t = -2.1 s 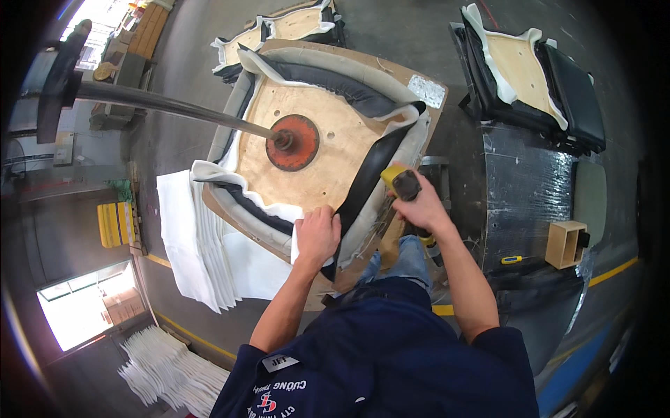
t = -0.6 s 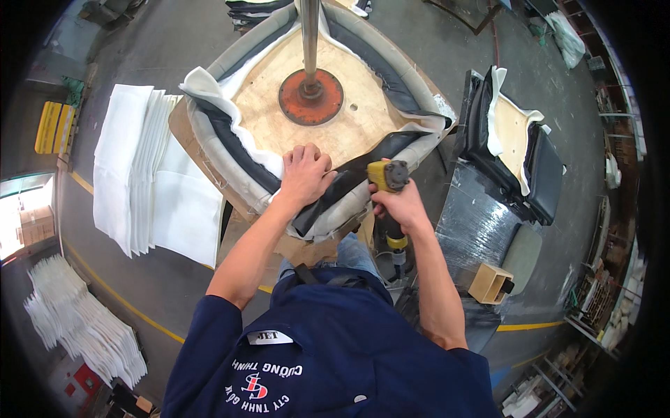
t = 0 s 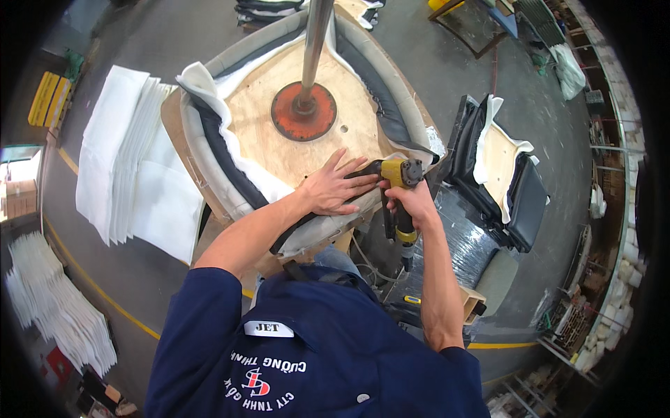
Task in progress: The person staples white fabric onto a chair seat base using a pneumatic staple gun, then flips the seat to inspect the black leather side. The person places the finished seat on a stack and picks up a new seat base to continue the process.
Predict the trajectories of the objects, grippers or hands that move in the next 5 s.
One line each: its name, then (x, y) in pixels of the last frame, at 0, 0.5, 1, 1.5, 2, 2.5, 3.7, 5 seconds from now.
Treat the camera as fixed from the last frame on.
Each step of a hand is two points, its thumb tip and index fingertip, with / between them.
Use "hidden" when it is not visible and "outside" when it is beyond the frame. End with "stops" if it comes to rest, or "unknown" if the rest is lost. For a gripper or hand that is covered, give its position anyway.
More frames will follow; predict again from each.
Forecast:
yellow pneumatic staple gun: (403, 190) (394, 181) (390, 182) (386, 182) (379, 192) (375, 192) (362, 196) (352, 203)
left hand: (358, 209)/(375, 184) (361, 210)/(375, 180) (362, 209)/(372, 180) (364, 207)/(370, 182) (353, 216)/(365, 189) (357, 211)/(362, 186) (347, 218)/(353, 190) (326, 229)/(332, 199)
right hand: (387, 191)/(386, 181) (382, 185)/(382, 176) (379, 188)/(378, 177) (377, 186)/(378, 182) (372, 194)/(369, 186) (367, 193)/(365, 188) (358, 197)/(356, 191) (343, 209)/(342, 189)

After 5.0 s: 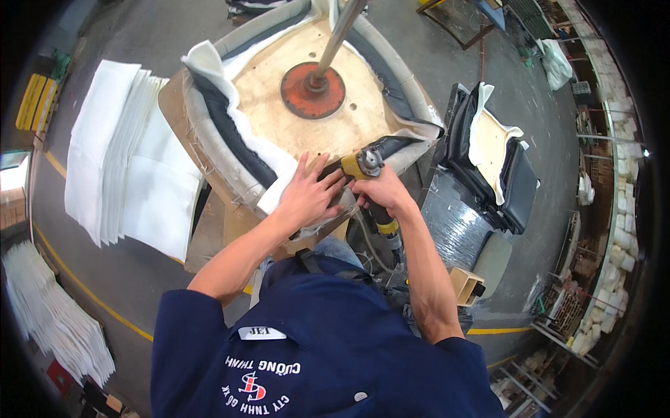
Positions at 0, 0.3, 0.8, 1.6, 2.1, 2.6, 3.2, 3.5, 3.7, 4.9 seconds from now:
yellow pneumatic staple gun: (370, 180) (434, 200) (408, 261) (420, 250) stops
black leather chair seat with plywood base: (312, 109) (317, 106) (300, 108) (295, 96) (303, 98) (309, 99) (314, 98) (314, 94) (312, 94) (347, 108)
padded gray seat jig with yellow center: (309, 121) (314, 119) (303, 124) (286, 117) (299, 113) (298, 108) (295, 101) (307, 102) (312, 107) (358, 133)
left hand: (337, 210)/(342, 180) (296, 224)/(305, 204) (217, 199)/(223, 183) (235, 169)/(224, 163) (211, 146)/(202, 136) (219, 120)/(216, 105) (220, 113)/(216, 102) (219, 118)/(216, 105) (215, 118)/(211, 105) (349, 183)/(353, 173)
right hand: (357, 188)/(354, 169) (417, 203)/(431, 169) (394, 263)/(410, 248) (407, 247)/(424, 252) (410, 184)/(429, 180) (387, 189)/(395, 183) (382, 196)/(384, 196) (384, 191)/(383, 191) (380, 183)/(383, 183) (376, 170)/(377, 158)

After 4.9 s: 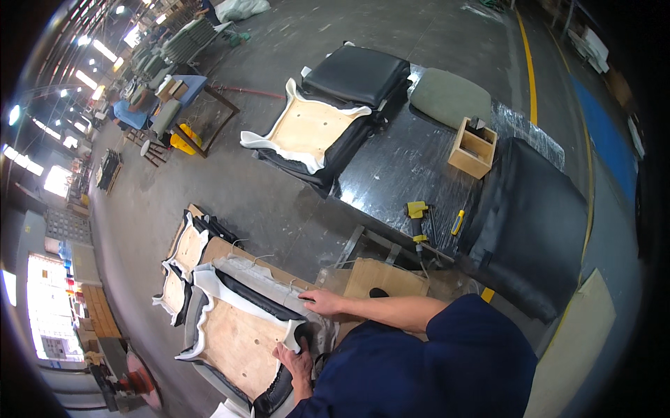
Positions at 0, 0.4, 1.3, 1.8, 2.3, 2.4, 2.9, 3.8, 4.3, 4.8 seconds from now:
black leather chair seat with plywood base: (243, 343) (229, 348) (257, 338) (342, 303) (282, 332) (279, 343) (282, 347) (286, 343) stops
padded gray seat jig with yellow center: (262, 334) (262, 339) (231, 353) (214, 360) stops
left hand: (304, 340)/(296, 336) (243, 379)/(238, 373) (226, 363)/(229, 349) (226, 366)/(231, 349) (236, 396)/(234, 382) (237, 406)/(233, 392) (249, 411)/(253, 415) (222, 363)/(236, 359) (216, 350)/(223, 349) (308, 305)/(278, 287)
right hand: (303, 306)/(297, 296) (281, 301)/(279, 284) (325, 264)/(296, 275) (433, 230)/(403, 237) (261, 234)/(286, 236) (242, 255)/(265, 253) (240, 297)/(242, 279) (325, 277)/(335, 262) (316, 274)/(329, 261) (312, 272)/(326, 259)

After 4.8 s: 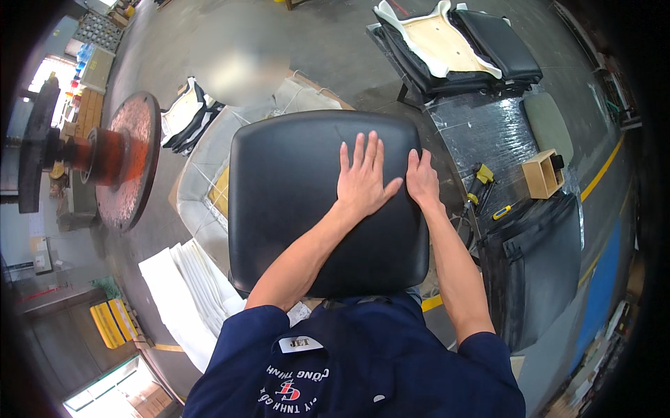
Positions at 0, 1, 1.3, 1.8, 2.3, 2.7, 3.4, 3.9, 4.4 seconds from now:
black leather chair seat with plywood base: (328, 204) (327, 200) (328, 201) (327, 201) (325, 201) (328, 199) (339, 180) (352, 123) (323, 176)
left hand: (395, 178)/(377, 141) (236, 137)/(241, 151) (237, 137)/(242, 153) (237, 141)/(242, 151) (235, 230)/(243, 243) (236, 227)/(246, 236) (222, 201)/(237, 202) (255, 207)/(272, 198) (273, 270)/(285, 267)
right hand: (414, 151)/(424, 150) (408, 114)/(411, 122) (409, 113)/(410, 124) (411, 113)/(411, 117) (433, 200)/(428, 198) (433, 188)/(429, 188) (429, 169)/(420, 172) (430, 78)/(428, 79) (380, 90)/(379, 93)

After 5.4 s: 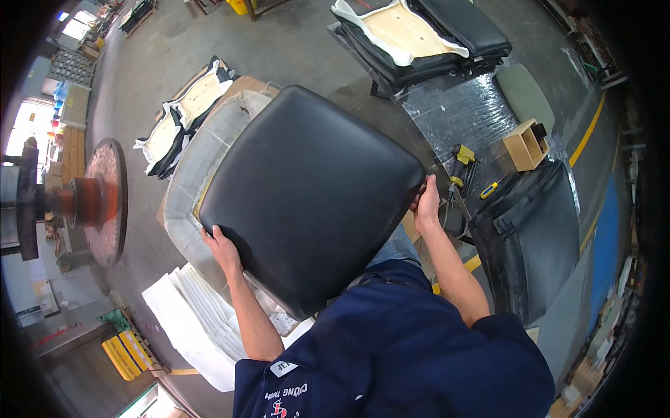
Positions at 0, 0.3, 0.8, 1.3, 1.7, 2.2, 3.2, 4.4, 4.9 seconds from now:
black leather chair seat with plywood base: (308, 196) (306, 199) (306, 199) (302, 201) (303, 205) (300, 205) (303, 207) (403, 39) (398, 34)
padded gray seat jig with yellow center: (209, 183) (209, 183) (209, 183) (209, 183) (209, 183) (209, 183) (209, 183) (209, 183) (256, 201)
left hand: (213, 228)/(202, 230) (210, 231)/(208, 229) (226, 256)/(233, 250) (219, 256)/(229, 251) (218, 256)/(227, 252) (216, 252)/(223, 247) (212, 253)/(224, 246) (270, 121)/(271, 119) (329, 252)/(318, 247)
right hand: (432, 177)/(421, 173) (433, 154)/(426, 151) (404, 150)/(402, 155) (365, 142)/(364, 147) (369, 148)/(367, 151) (391, 166)/(390, 154) (384, 172)/(381, 167) (424, 61)/(439, 74) (422, 56)/(424, 71)

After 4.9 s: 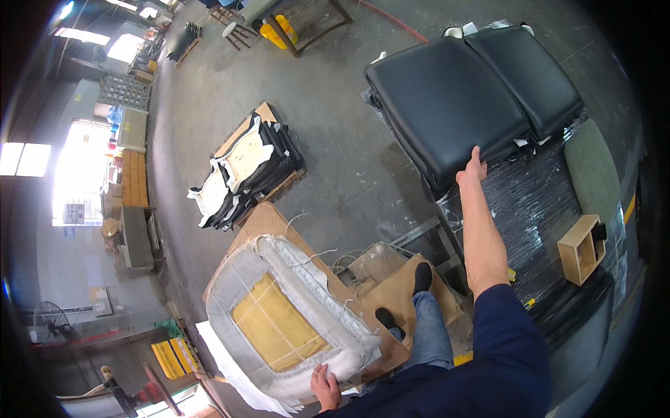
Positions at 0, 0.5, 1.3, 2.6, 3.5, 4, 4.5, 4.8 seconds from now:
black leather sheet: (578, 334) (578, 334) (578, 334) (578, 334) (556, 364) (529, 393) (485, 383) (410, 401)
left hand: (331, 374)/(325, 366) (325, 376)/(320, 368) (322, 373)/(315, 366) (335, 383)/(328, 374) (424, 394)/(427, 383) (456, 385)/(467, 372) (375, 403)/(390, 381) (327, 401)/(342, 379)
right hand: (476, 144)/(479, 159) (457, 114)/(471, 95) (462, 246)/(477, 228) (516, 359)/(535, 351) (549, 395)/(554, 388) unknown

